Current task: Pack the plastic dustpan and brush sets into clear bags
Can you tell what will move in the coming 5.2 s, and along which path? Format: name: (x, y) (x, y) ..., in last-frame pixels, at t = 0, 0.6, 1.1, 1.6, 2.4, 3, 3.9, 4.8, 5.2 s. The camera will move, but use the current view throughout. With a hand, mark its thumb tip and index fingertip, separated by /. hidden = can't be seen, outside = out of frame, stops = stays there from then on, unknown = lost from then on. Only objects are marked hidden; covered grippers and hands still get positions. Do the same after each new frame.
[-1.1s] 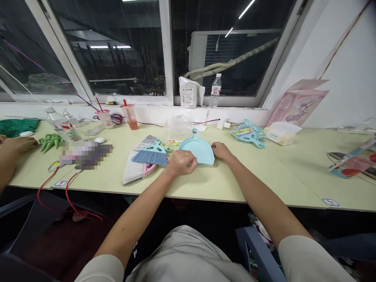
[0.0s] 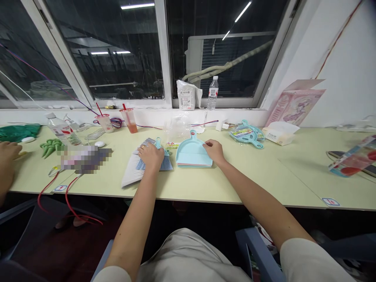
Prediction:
light blue dustpan: (194, 152) (201, 136) (201, 136) (195, 149) (194, 156) (198, 148) (201, 135) (199, 139) (200, 139)
light blue hand brush: (156, 156) (160, 146) (184, 140) (193, 148) (193, 154) (198, 147) (202, 136) (200, 140) (200, 139)
left hand: (159, 149)/(151, 147) (159, 142)/(152, 137) (181, 133)/(176, 127) (194, 139)/(189, 134) (192, 142)/(186, 147) (189, 140)/(191, 135) (176, 150)/(175, 150) (174, 151)/(176, 150) (174, 148)/(175, 147)
right hand: (205, 145)/(204, 146) (217, 133)/(214, 136) (214, 130)/(211, 124) (198, 141)/(198, 136) (196, 144)/(193, 145) (201, 142)/(201, 140) (211, 135)/(210, 131) (207, 138)/(204, 136) (207, 138)/(204, 135)

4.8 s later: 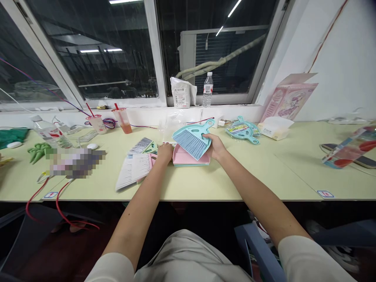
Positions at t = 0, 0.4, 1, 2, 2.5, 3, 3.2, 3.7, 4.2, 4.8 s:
light blue dustpan: (194, 138) (195, 137) (199, 137) (198, 139) (197, 139) (196, 139) (197, 138) (198, 136) (200, 131) (209, 128)
light blue hand brush: (195, 138) (196, 137) (200, 137) (199, 138) (199, 137) (199, 137) (199, 137) (199, 135) (202, 131) (211, 128)
yellow printed label card: hidden hidden (190, 135) (196, 146) (198, 145) (199, 144) (198, 142) (196, 138) (200, 134) (207, 130)
clear plastic bag: (172, 124) (172, 124) (172, 124) (172, 124) (172, 124) (172, 124) (172, 124) (172, 124) (174, 128) (177, 135)
left hand: (170, 150)/(172, 150) (170, 148)/(171, 146) (182, 137)/(187, 128) (181, 143)/(190, 139) (190, 147)/(196, 144) (193, 149)/(198, 144) (187, 144)/(192, 139) (169, 126)/(169, 124) unknown

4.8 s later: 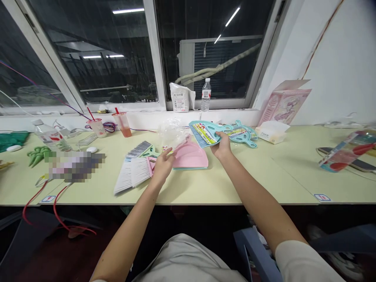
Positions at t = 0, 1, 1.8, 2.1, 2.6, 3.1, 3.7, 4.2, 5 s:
light blue dustpan: (207, 132) (161, 144) (154, 144) (158, 149) (159, 148) (160, 148) (172, 148) (176, 150) (177, 153)
light blue hand brush: (209, 132) (162, 143) (156, 143) (159, 148) (161, 148) (162, 148) (174, 148) (178, 150) (178, 152)
yellow printed label card: (205, 134) (152, 144) (145, 145) (150, 149) (151, 149) (151, 148) (166, 148) (168, 149) (170, 149)
clear plastic bag: (175, 139) (175, 140) (176, 139) (189, 136) (193, 139) (193, 141) (190, 153) stops
left hand: (176, 156)/(174, 147) (157, 147)/(156, 142) (148, 148)/(147, 142) (152, 150)/(149, 144) (153, 150)/(148, 144) (153, 149)/(149, 142) (168, 149)/(163, 143) (172, 152)/(169, 145) (171, 156)/(172, 144)
right hand: (215, 132)/(216, 130) (190, 139)/(187, 139) (189, 130)/(194, 130) (207, 134)/(213, 132) (214, 143)/(209, 127) (213, 146)/(207, 129) (198, 146)/(194, 138) (196, 148)/(192, 142) (196, 150)/(192, 143)

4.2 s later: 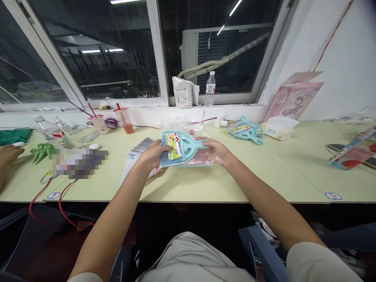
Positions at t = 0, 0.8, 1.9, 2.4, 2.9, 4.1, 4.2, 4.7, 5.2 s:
light blue dustpan: (180, 147) (182, 149) (184, 148) (188, 147) (189, 132) (194, 154) (194, 154) (194, 157) (191, 159)
light blue hand brush: (182, 146) (183, 149) (185, 148) (189, 147) (189, 131) (195, 154) (195, 154) (194, 157) (191, 159)
yellow printed label card: (173, 146) (174, 146) (177, 146) (183, 145) (184, 127) (192, 146) (193, 147) (193, 149) (191, 151)
clear plastic bag: (199, 153) (197, 153) (190, 152) (189, 150) (187, 135) (193, 154) (193, 154) (193, 155) (191, 156)
left hand: (176, 149)/(174, 141) (176, 153)/(176, 140) (169, 148)/(174, 143) (164, 146)/(165, 142) (166, 128)/(171, 135) (176, 137)/(174, 137) (176, 137)/(175, 138) (183, 142)/(175, 147) (185, 145)/(172, 146)
right hand: (202, 145)/(197, 138) (201, 147)/(197, 140) (203, 141)/(197, 142) (208, 139)/(208, 144) (206, 136)/(205, 136) (206, 140)/(208, 139) (207, 137)/(209, 140) (202, 143)/(213, 145) (198, 144)/(209, 147)

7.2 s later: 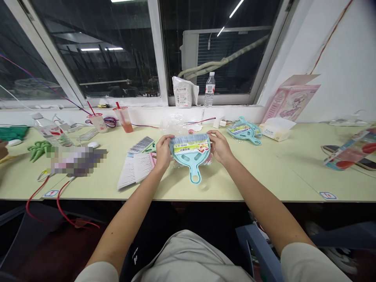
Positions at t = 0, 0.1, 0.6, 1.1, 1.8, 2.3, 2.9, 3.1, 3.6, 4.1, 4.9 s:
light blue dustpan: (192, 152) (192, 151) (195, 147) (191, 137) (227, 145) (228, 157) (235, 155) stops
light blue hand brush: (192, 153) (193, 152) (196, 147) (191, 137) (228, 146) (228, 156) (236, 154) stops
yellow printed label card: (191, 147) (192, 148) (194, 144) (191, 136) (227, 145) (226, 155) (231, 155) stops
clear plastic bag: (191, 151) (192, 150) (193, 149) (188, 140) (226, 147) (227, 157) (234, 157) stops
pink dustpan: (204, 161) (204, 161) (204, 161) (204, 161) (204, 161) (204, 161) (204, 161) (204, 161) (193, 152) (192, 152) (199, 143)
pink brush with white bristles: (147, 164) (147, 164) (147, 164) (147, 164) (147, 164) (147, 164) (147, 164) (154, 163) (163, 172) (162, 170) (196, 143)
right hand: (207, 135)/(209, 134) (208, 135)/(210, 133) (212, 130)/(211, 133) (207, 143)/(216, 139) (242, 154)/(238, 152) (242, 156)/(237, 152) (211, 139)/(206, 135) (203, 143)/(202, 137) (206, 146)/(203, 144) (205, 144)/(201, 144) (203, 141)/(204, 139)

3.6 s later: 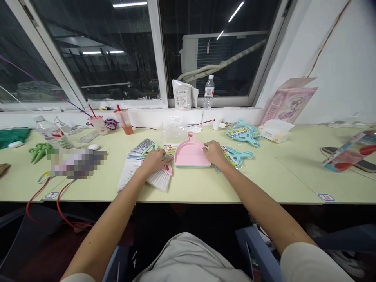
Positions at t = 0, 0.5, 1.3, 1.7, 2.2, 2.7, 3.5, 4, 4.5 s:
pink dustpan: (192, 154) (191, 154) (203, 145) (205, 147) (202, 152) (191, 161) (197, 163) (196, 163) (206, 145)
pink brush with white bristles: (162, 174) (160, 172) (193, 146) (196, 151) (197, 152) (193, 157) (195, 159) (195, 160) (206, 142)
left hand: (171, 157)/(166, 158) (168, 152)/(164, 160) (189, 130)/(188, 137) (190, 133)/(186, 135) (195, 138)/(193, 139) (191, 147)/(193, 150) (192, 149)/(189, 153) (191, 149)/(189, 153) (168, 142)/(171, 140)
right hand: (205, 147)/(203, 146) (204, 146)/(200, 146) (202, 143)/(202, 141) (202, 144)/(203, 144) (198, 146)/(198, 149) (197, 147)/(194, 149) (196, 148)/(199, 155) (196, 147)/(198, 155) (213, 137)/(214, 139)

